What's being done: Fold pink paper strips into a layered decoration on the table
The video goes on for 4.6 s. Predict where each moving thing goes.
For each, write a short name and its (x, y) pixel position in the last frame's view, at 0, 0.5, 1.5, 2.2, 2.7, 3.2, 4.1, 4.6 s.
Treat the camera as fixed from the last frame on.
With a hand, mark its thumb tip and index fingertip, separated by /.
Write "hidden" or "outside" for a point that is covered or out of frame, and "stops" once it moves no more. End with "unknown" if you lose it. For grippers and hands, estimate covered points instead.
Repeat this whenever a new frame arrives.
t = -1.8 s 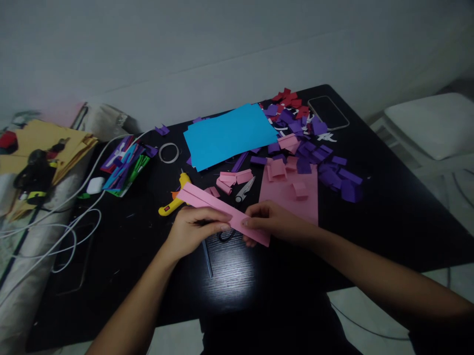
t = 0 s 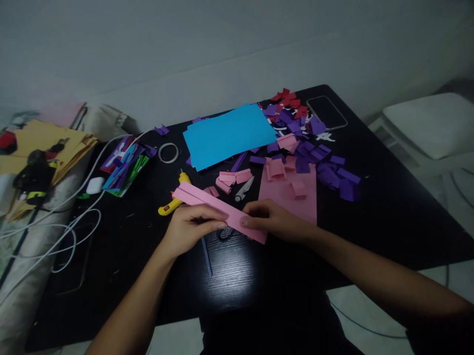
long pink paper strip: (221, 211) (228, 209) (223, 215) (241, 226) (241, 228) stops
left hand: (243, 229)/(242, 222) (220, 206)/(217, 200) (213, 195)/(212, 205) (229, 203)/(227, 216) (244, 216)/(240, 230) (234, 207)/(230, 220) stops

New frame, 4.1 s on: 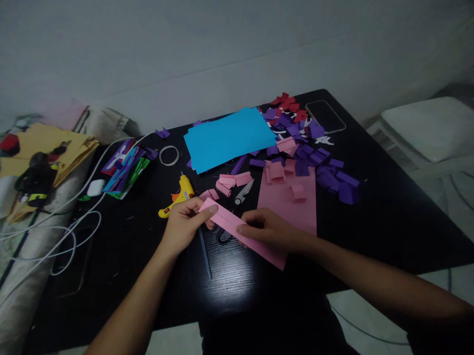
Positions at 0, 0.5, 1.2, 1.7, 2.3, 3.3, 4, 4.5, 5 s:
long pink paper strip: (244, 233) (243, 233) (254, 237) (261, 234) (245, 229) (251, 289) stops
left hand: (234, 211)/(229, 221) (234, 211)/(228, 223) (236, 211)/(236, 200) (242, 219)/(240, 214) (233, 213)/(229, 215) (255, 313)/(262, 301) (253, 315)/(267, 304) (250, 314)/(268, 302) (256, 312)/(265, 303)
right hand: (253, 236)/(267, 243) (253, 235)/(263, 244) (253, 225)/(259, 235) (252, 229)/(248, 234) (259, 231)/(259, 231) (300, 310)/(288, 310) (295, 303)/(286, 306) (297, 304)/(286, 306) (282, 305)/(272, 304)

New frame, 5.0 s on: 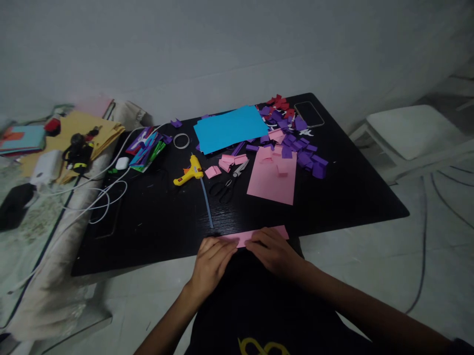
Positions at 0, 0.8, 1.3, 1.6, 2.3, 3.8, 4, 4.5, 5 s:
left hand: (249, 254)/(256, 247) (248, 254)/(259, 245) (246, 255)/(260, 244) (241, 256)/(258, 242) (230, 256)/(238, 248) (248, 259)/(256, 247) (273, 261)/(282, 245) (232, 264)/(243, 251) (228, 228)/(229, 226)
right hand: (269, 250)/(262, 250) (290, 243)/(287, 242) (306, 241)/(300, 237) (306, 241)/(300, 237) (305, 241)/(301, 236) (298, 248)/(285, 242) (298, 248)/(286, 243) (296, 247)/(285, 242) (283, 252)/(276, 247)

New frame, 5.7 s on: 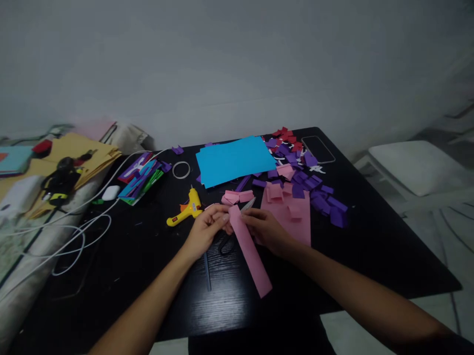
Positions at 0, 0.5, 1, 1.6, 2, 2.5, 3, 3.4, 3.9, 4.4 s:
long pink paper strip: (249, 248) (234, 259) (230, 258) (219, 259) (218, 265) (221, 268) (220, 270) (218, 266) stops
left hand: (247, 219)/(249, 216) (250, 220)/(251, 222) (259, 227)/(255, 228) (258, 228)/(253, 229) (259, 231)/(253, 233) (257, 228)/(254, 236) (254, 229)/(252, 239) stops
right hand: (256, 222)/(257, 226) (256, 229)/(259, 227) (255, 227)/(257, 230) (258, 221)/(258, 230) (255, 226)/(258, 226) (256, 229)/(256, 228) (256, 231)/(254, 229) (255, 235)/(255, 229) stops

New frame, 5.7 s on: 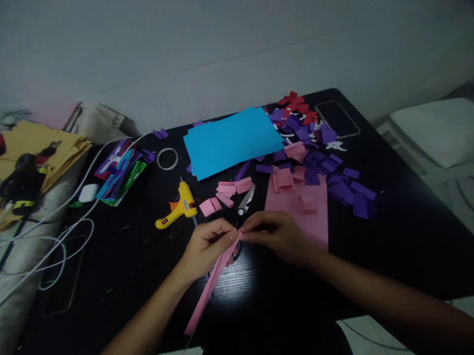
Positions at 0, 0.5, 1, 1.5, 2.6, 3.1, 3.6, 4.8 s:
long pink paper strip: (212, 279) (212, 280) (214, 278) (219, 281) (223, 274) (225, 282) (223, 273) (220, 267)
right hand: (256, 241)/(256, 237) (257, 243)/(257, 238) (256, 242)/(256, 235) (255, 239)/(260, 241) (258, 229)/(263, 233) (256, 232)/(260, 237) (260, 223)/(264, 229) (256, 231)/(262, 233)

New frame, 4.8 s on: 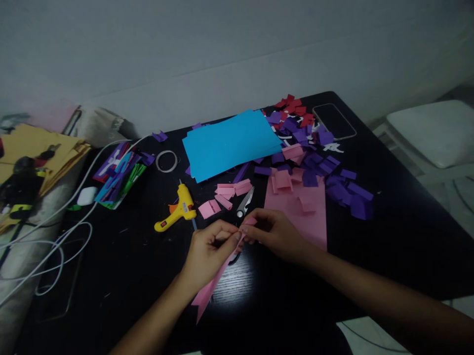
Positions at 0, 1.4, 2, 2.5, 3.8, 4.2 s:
long pink paper strip: (219, 270) (217, 265) (219, 267) (217, 270) (221, 259) (220, 262)
right hand: (255, 233)/(261, 235) (258, 225)/(262, 231) (261, 225)/(264, 234) (260, 225)/(266, 236) (260, 226)/(266, 232) (255, 231)/(262, 237)

